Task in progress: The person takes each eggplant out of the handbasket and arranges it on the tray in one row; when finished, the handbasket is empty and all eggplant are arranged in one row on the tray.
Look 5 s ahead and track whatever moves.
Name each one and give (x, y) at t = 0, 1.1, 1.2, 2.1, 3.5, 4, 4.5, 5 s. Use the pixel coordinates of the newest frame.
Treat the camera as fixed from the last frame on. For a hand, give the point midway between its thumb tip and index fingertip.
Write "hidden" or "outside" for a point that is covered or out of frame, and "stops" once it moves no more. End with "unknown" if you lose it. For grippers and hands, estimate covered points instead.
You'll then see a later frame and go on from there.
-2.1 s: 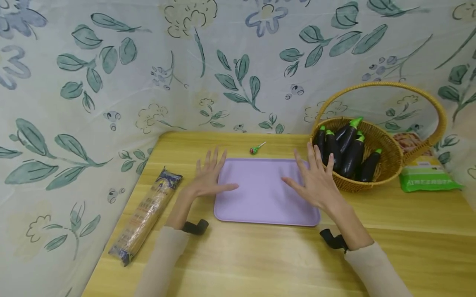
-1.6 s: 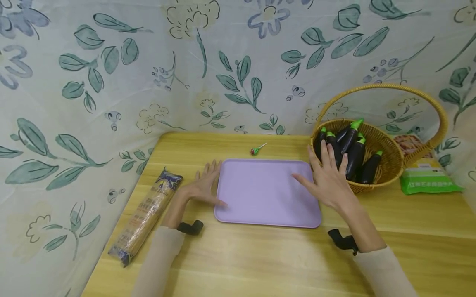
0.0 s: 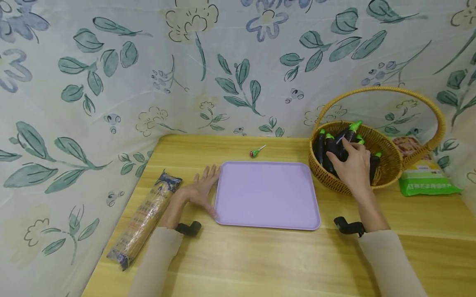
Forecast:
dark purple eggplant: (331, 148) (328, 148) (328, 148) (336, 153) (233, 188) (224, 191) stops
right hand: (342, 144) (333, 148) (334, 148) (344, 147) (234, 182) (225, 187) stops

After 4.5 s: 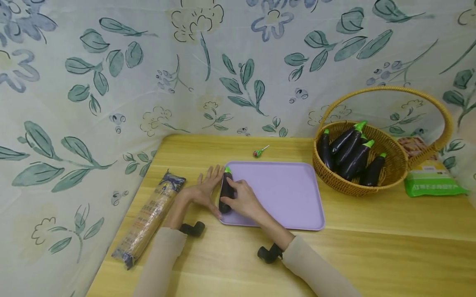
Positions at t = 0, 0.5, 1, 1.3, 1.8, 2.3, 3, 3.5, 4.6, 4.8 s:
right hand: (228, 188) (227, 187) (228, 186) (237, 181) (278, 162) (350, 142) (366, 151) (362, 155) (361, 152) (364, 149)

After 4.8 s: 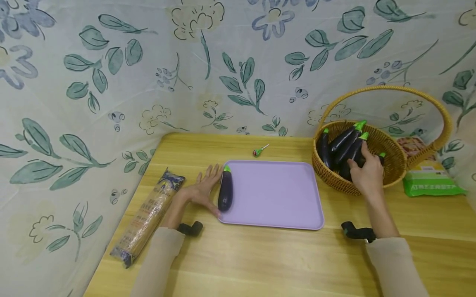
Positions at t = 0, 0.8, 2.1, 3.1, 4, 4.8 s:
dark purple eggplant: (353, 156) (349, 150) (257, 183) (240, 190) stops
right hand: (364, 149) (362, 140) (261, 171) (241, 179) (242, 178) (281, 156)

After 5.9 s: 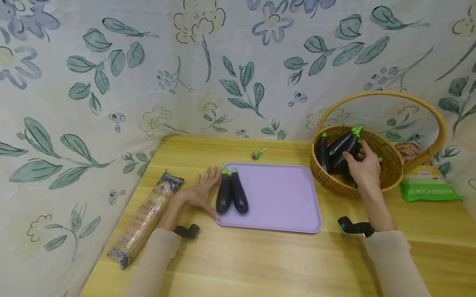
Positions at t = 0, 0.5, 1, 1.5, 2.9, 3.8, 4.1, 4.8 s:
dark purple eggplant: (344, 151) (344, 151) (343, 149) (341, 147) (340, 144) (288, 180) (265, 188) (251, 189)
right hand: (362, 145) (361, 144) (353, 145) (349, 144) (351, 137) (293, 172) (268, 179) (253, 183)

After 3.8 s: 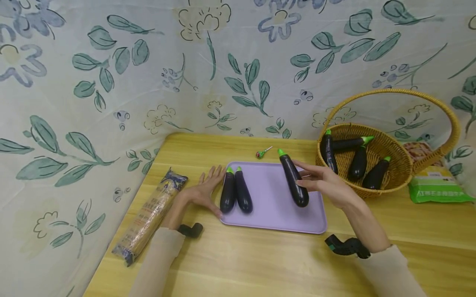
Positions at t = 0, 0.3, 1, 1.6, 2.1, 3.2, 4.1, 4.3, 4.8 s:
dark purple eggplant: (294, 180) (270, 187) (256, 188) stops
right hand: (299, 171) (273, 179) (258, 182) (257, 182) (257, 180) (306, 153) (339, 146) (338, 147) (336, 152)

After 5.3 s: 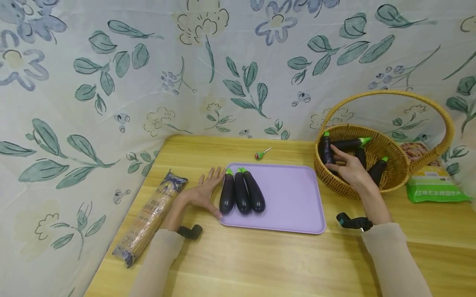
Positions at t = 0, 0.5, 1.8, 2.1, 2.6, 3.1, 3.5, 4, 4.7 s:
dark purple eggplant: (326, 152) (330, 153) (274, 187) (269, 189) (268, 192) stops
right hand: (334, 154) (336, 149) (278, 183) (272, 184) (271, 187) stops

